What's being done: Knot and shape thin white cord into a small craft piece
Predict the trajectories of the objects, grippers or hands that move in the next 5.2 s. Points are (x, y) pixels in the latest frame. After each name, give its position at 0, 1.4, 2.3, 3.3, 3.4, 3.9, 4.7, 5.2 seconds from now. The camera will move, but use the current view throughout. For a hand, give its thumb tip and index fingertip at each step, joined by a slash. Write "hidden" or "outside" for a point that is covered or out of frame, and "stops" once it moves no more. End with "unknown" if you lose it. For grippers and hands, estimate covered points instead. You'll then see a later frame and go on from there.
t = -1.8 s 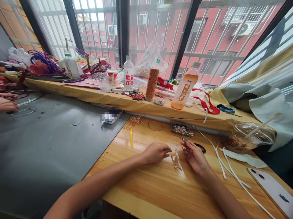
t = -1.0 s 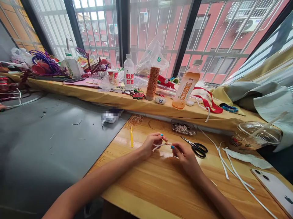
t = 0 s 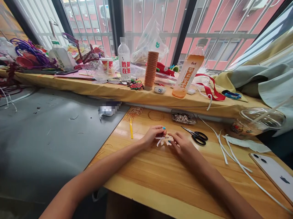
small white cord craft piece with gold thread: (164, 139) (175, 139) (179, 140) (177, 138) (176, 137) (177, 138) (179, 136) (172, 130)
left hand: (167, 130)/(165, 134) (175, 135)/(173, 140) (175, 133)/(174, 138) (173, 133)/(173, 138) (172, 133)/(173, 137) (174, 135)/(173, 139) (177, 139)/(176, 142) (166, 132)/(168, 137)
right hand: (171, 141)/(166, 136) (182, 133)/(180, 136) (184, 132)/(182, 133) (180, 128)/(178, 127) (179, 129)/(176, 127) (182, 128)/(182, 127) (186, 128)/(185, 131) (184, 129)/(184, 133)

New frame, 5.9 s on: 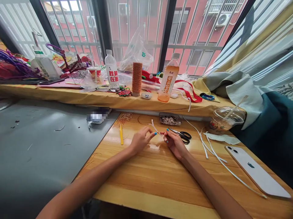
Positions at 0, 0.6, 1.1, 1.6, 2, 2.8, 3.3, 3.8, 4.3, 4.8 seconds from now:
small white cord craft piece with gold thread: (157, 130) (160, 137) (157, 136) (158, 137) (157, 138) (159, 139) (157, 139) (156, 140) stops
left hand: (154, 133)/(152, 135) (158, 137)/(160, 134) (155, 132)/(156, 132) (156, 137)/(159, 135) (156, 136)/(159, 135) (156, 137)/(156, 137) (155, 139)/(157, 138) (154, 136)/(156, 136) (155, 137)/(157, 137) (153, 136)/(154, 135)
right hand: (167, 131)/(165, 135) (164, 132)/(163, 136) (158, 138)/(157, 143) (160, 138)/(155, 134) (158, 140)/(153, 137) (159, 136)/(157, 138) (156, 136)/(156, 138) (157, 136)/(156, 138) (157, 137)/(155, 133) (156, 142)/(152, 136)

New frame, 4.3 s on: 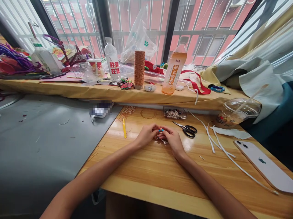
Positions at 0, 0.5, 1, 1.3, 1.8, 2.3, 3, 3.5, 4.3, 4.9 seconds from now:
small white cord craft piece with gold thread: (160, 134) (159, 135) (158, 134) (158, 132) (159, 131) (163, 126) (160, 128) (162, 129) (162, 133) (161, 135)
right hand: (161, 130)/(159, 127) (160, 136)/(156, 129) (162, 135)/(161, 137) (161, 135)/(159, 134) (161, 134)/(159, 136) (165, 128)/(164, 129) (162, 130)/(161, 130) (165, 127)/(163, 129) (163, 130)/(160, 132) (163, 131)/(160, 131)

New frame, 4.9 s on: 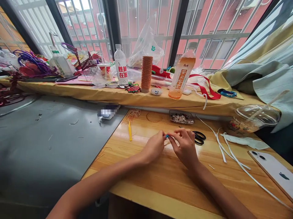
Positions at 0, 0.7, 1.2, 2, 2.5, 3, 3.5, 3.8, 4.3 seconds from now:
small white cord craft piece with gold thread: (167, 140) (181, 150) (170, 130) (170, 134) (171, 134) (167, 139) (167, 137) (166, 136) (164, 137)
left hand: (165, 138)/(166, 139) (171, 143)/(171, 147) (163, 128)/(163, 133) (163, 130)/(163, 133) (163, 128)/(163, 132) (163, 132)/(163, 136) stops
right hand: (169, 137)/(166, 136) (177, 131)/(175, 134) (165, 144)/(163, 147) (166, 150)/(158, 147) (171, 142)/(168, 149) (166, 141)/(162, 136) (167, 134)/(164, 136) (168, 135)/(164, 135) (166, 136)/(164, 140)

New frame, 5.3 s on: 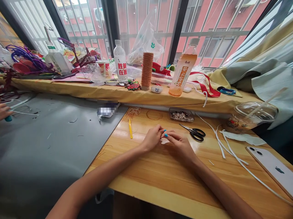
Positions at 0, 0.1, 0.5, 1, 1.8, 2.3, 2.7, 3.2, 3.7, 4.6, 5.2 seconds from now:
small white cord craft piece with gold thread: (165, 139) (165, 139) (166, 136) (170, 133) (165, 135) (169, 136) (165, 135) (170, 132) (174, 141) (165, 141) (169, 137)
left hand: (165, 130)/(164, 134) (164, 130)/(164, 133) (164, 132)/(164, 133) (163, 125)/(163, 129) (163, 128)/(163, 131) (165, 131)/(165, 133) (163, 128)/(163, 131) (165, 123)/(163, 127) (170, 132)/(169, 136) (166, 134)/(167, 136) (164, 127)/(166, 129)
right hand: (165, 136)/(161, 138) (166, 134)/(162, 136) (167, 132)/(163, 136) (167, 135)/(166, 136) (172, 134)/(171, 146) (175, 129)/(170, 130) (168, 141)/(162, 143) (167, 137)/(166, 143) (173, 130)/(173, 137) (184, 124)/(182, 132) (162, 138)/(159, 140)

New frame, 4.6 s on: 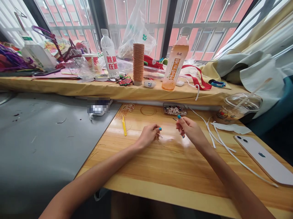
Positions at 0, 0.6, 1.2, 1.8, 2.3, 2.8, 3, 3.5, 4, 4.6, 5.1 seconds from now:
small white cord craft piece with gold thread: (160, 135) (162, 132) (171, 130) (168, 123) (170, 125) (168, 126) (167, 127) (165, 127) (165, 128) (165, 126) (166, 126)
left hand: (160, 129)/(161, 131) (158, 122)/(159, 123) (164, 126)/(168, 126) (160, 124)/(164, 122) (162, 125)/(165, 122) (160, 125)/(166, 122) (161, 127)/(167, 125) (162, 128)/(161, 119) (162, 130)/(163, 129) (164, 131)/(165, 133) (165, 132)/(167, 131)
right hand: (177, 117)/(176, 126) (156, 133)/(153, 135) (166, 127)/(165, 131) (163, 130)/(160, 132) (166, 127)/(162, 128) (173, 122)/(168, 121) (171, 126)/(167, 123) (168, 128)/(163, 128) (168, 129)/(164, 130) (170, 127)/(166, 129) (170, 126)/(166, 125)

